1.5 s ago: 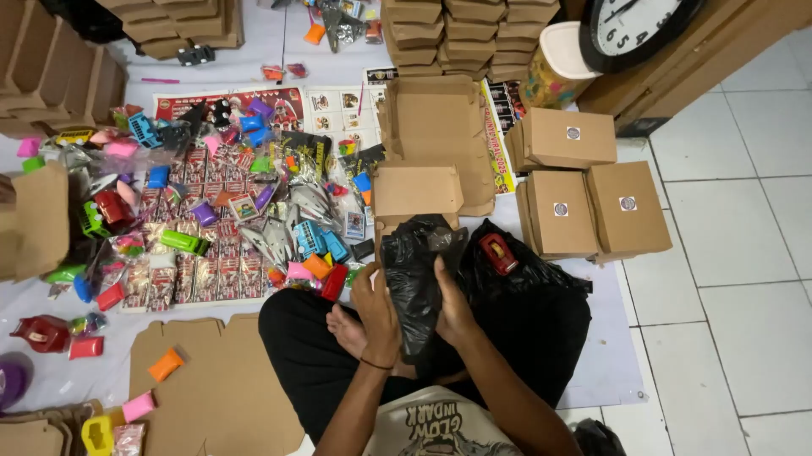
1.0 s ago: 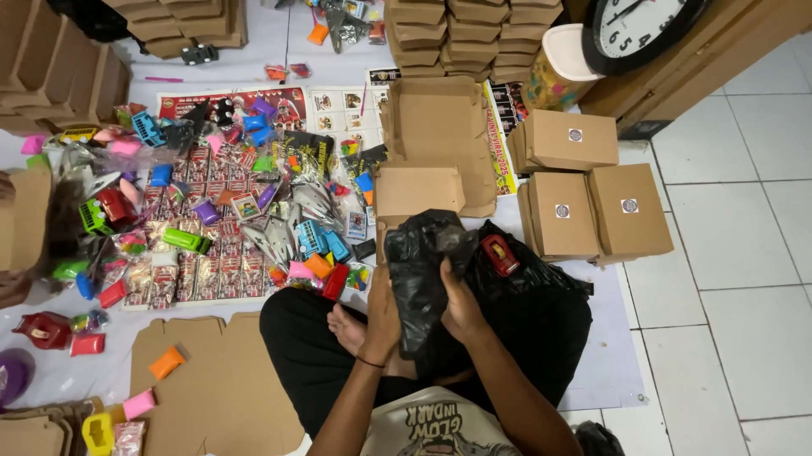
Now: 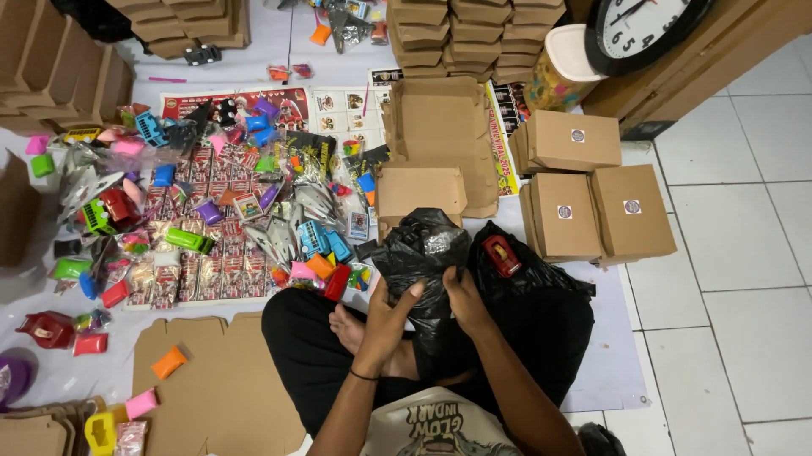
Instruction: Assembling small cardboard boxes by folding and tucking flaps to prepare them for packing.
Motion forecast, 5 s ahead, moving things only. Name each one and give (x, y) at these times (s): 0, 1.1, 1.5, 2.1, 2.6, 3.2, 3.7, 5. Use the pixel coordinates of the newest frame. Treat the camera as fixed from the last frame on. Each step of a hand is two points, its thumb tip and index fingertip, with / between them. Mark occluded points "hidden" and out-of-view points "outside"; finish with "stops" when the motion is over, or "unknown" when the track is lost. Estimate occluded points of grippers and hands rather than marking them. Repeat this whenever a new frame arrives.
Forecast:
black plastic bag bundle: (422, 263) (390, 258) (404, 266) (409, 303) (415, 309) (437, 261) (448, 254) (398, 271)
small cardboard box with hinged lid: (420, 204) (420, 204) (420, 204) (420, 204) (420, 204) (420, 204) (416, 209) (374, 221)
left hand: (421, 287)/(410, 264) (381, 267)/(374, 255) (386, 258)/(381, 249) (396, 270)/(400, 275) (385, 287)/(390, 281) (380, 248)/(374, 245) (387, 248)/(377, 240) (375, 267)/(374, 240)
right hand: (450, 273)/(439, 248) (431, 304)/(421, 272) (434, 298)/(426, 274) (434, 317)/(422, 293) (436, 322)/(423, 275) (448, 277)/(453, 245) (457, 265)/(465, 244) (436, 273)/(397, 254)

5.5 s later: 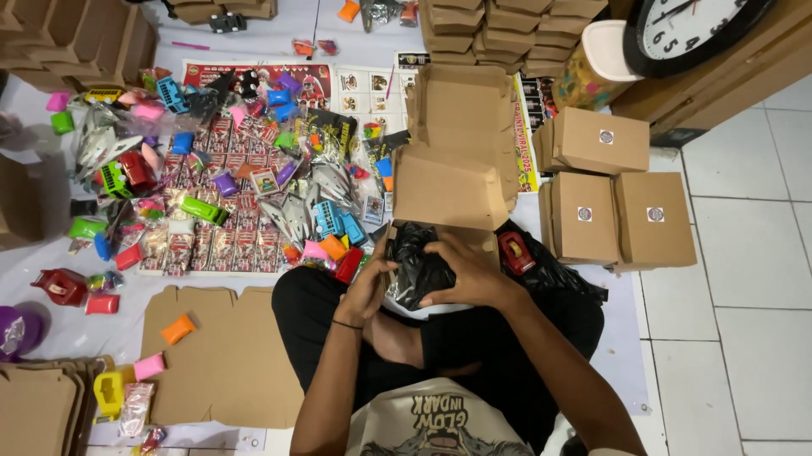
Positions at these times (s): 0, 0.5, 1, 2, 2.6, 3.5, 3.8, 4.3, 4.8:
black plastic bag bundle: (419, 265) (419, 260) (423, 259) (414, 247) (418, 242) (404, 244) (407, 241) (415, 245) (404, 247)
small cardboard box with hinged lid: (443, 225) (456, 227) (461, 228) (450, 237) (453, 247) (440, 242) (447, 246) (455, 249) (446, 243)
left hand: (400, 268)/(399, 221) (405, 265)/(404, 217) (401, 250)/(398, 218) (391, 286)/(402, 251) (384, 270)/(404, 258) (362, 256)/(377, 235) (371, 256)/(384, 235) (374, 262)/(390, 244) (359, 260)/(372, 237)
right hand: (427, 305)/(426, 250) (423, 302)/(423, 240) (425, 299)/(423, 241) (413, 283)/(425, 229) (416, 274)/(425, 232) (417, 287)/(423, 248) (408, 288)/(422, 253) (409, 287)/(427, 260) (416, 303)/(425, 261)

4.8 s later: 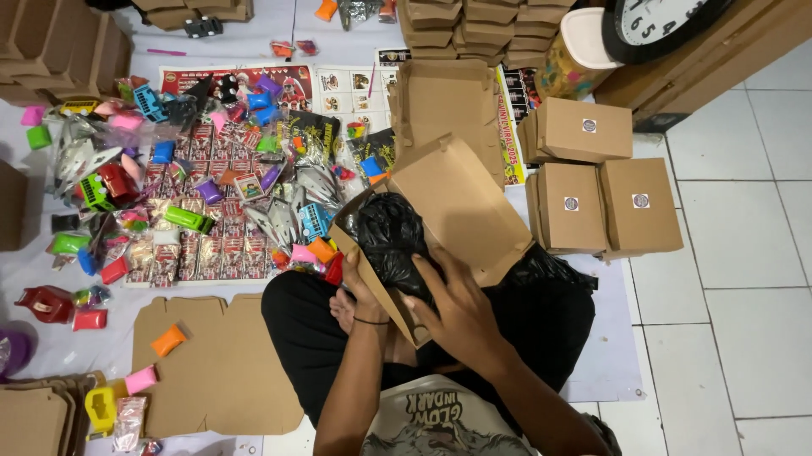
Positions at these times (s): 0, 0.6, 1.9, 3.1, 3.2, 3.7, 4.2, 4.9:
black plastic bag bundle: (392, 243) (397, 247) (403, 264) (392, 236) (389, 234) (371, 226) (329, 233) (344, 233)
small cardboard box with hinged lid: (431, 237) (433, 237) (402, 247) (425, 217) (416, 221) (386, 209) (345, 214) (359, 219)
left hand: (350, 258)/(362, 235) (352, 253)/(361, 229) (358, 244)/(372, 227) (339, 256)/(352, 236) (338, 254)/(350, 233) (322, 263)/(332, 239) (281, 249)/(286, 225) (286, 249)/(303, 229)
right hand: (407, 298)/(414, 256) (534, 216)/(531, 208) (450, 274)/(437, 252) (517, 213)/(530, 200) (513, 219)/(521, 210) (447, 263)/(453, 244) (409, 277)/(410, 268) (418, 278)/(417, 278)

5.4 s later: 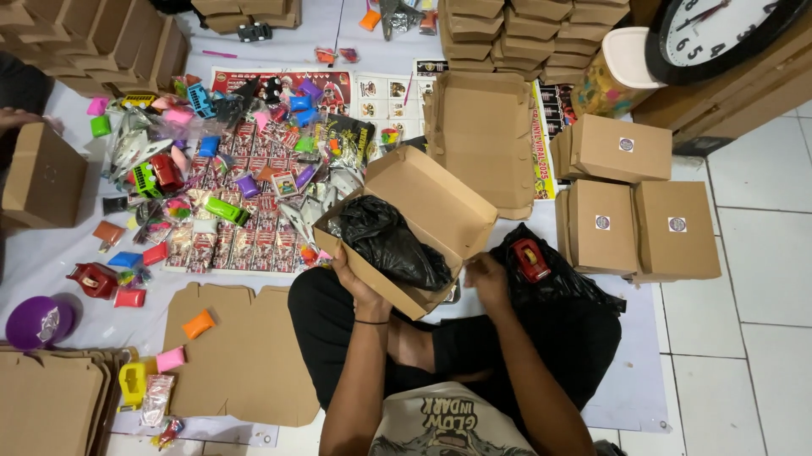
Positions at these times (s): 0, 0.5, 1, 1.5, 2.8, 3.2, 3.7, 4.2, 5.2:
black plastic bag bundle: (388, 242) (402, 241) (404, 241) (404, 236) (407, 246) hidden hidden hidden hidden
small cardboard box with hinged lid: (406, 231) (420, 227) (439, 232) (439, 231) (448, 231) (411, 248) (406, 240) (401, 240) (459, 227)
small logo sticker with yellow backing: hidden (527, 219) (435, 258) (425, 281) (419, 253) hidden hidden hidden hidden
left hand: (333, 253)/(352, 231) (348, 248)/(366, 229) (357, 256)/(370, 236) (359, 256)/(369, 237) (358, 253)/(369, 229) (361, 247)/(378, 234) (361, 255)/(374, 245) (353, 258)/(369, 245) (367, 265)/(366, 205)
right hand: (468, 270)/(466, 260) (537, 223)/(552, 201) (447, 254)/(441, 240) (440, 281)/(432, 274) (564, 218)/(566, 200) (452, 304)/(453, 285) (448, 318)/(432, 304) (443, 322)/(439, 291) (531, 251)/(540, 213)

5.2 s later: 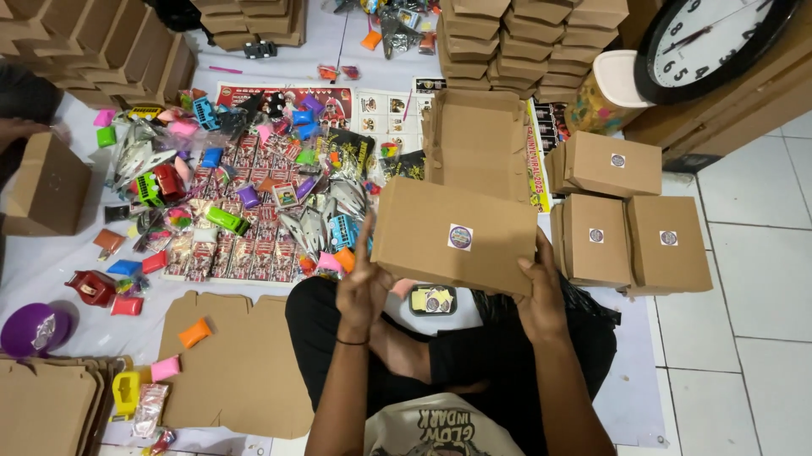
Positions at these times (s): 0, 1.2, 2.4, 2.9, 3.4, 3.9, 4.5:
small cardboard box with hinged lid: (454, 237) (444, 242) (428, 219) (435, 221) (442, 233) (440, 240) (436, 244)
left hand: (364, 273)/(364, 215) (426, 289)/(388, 223) (424, 264)/(370, 228) (430, 268)/(376, 231) (435, 281)/(394, 233) (411, 253)/(374, 225) (404, 258)/(370, 229)
right hand: (524, 260)/(532, 224) (510, 249)/(509, 227) (451, 267)/(456, 253) (458, 259)/(456, 260) (520, 228)/(512, 216) (507, 244)/(504, 230) (529, 286)/(535, 283)

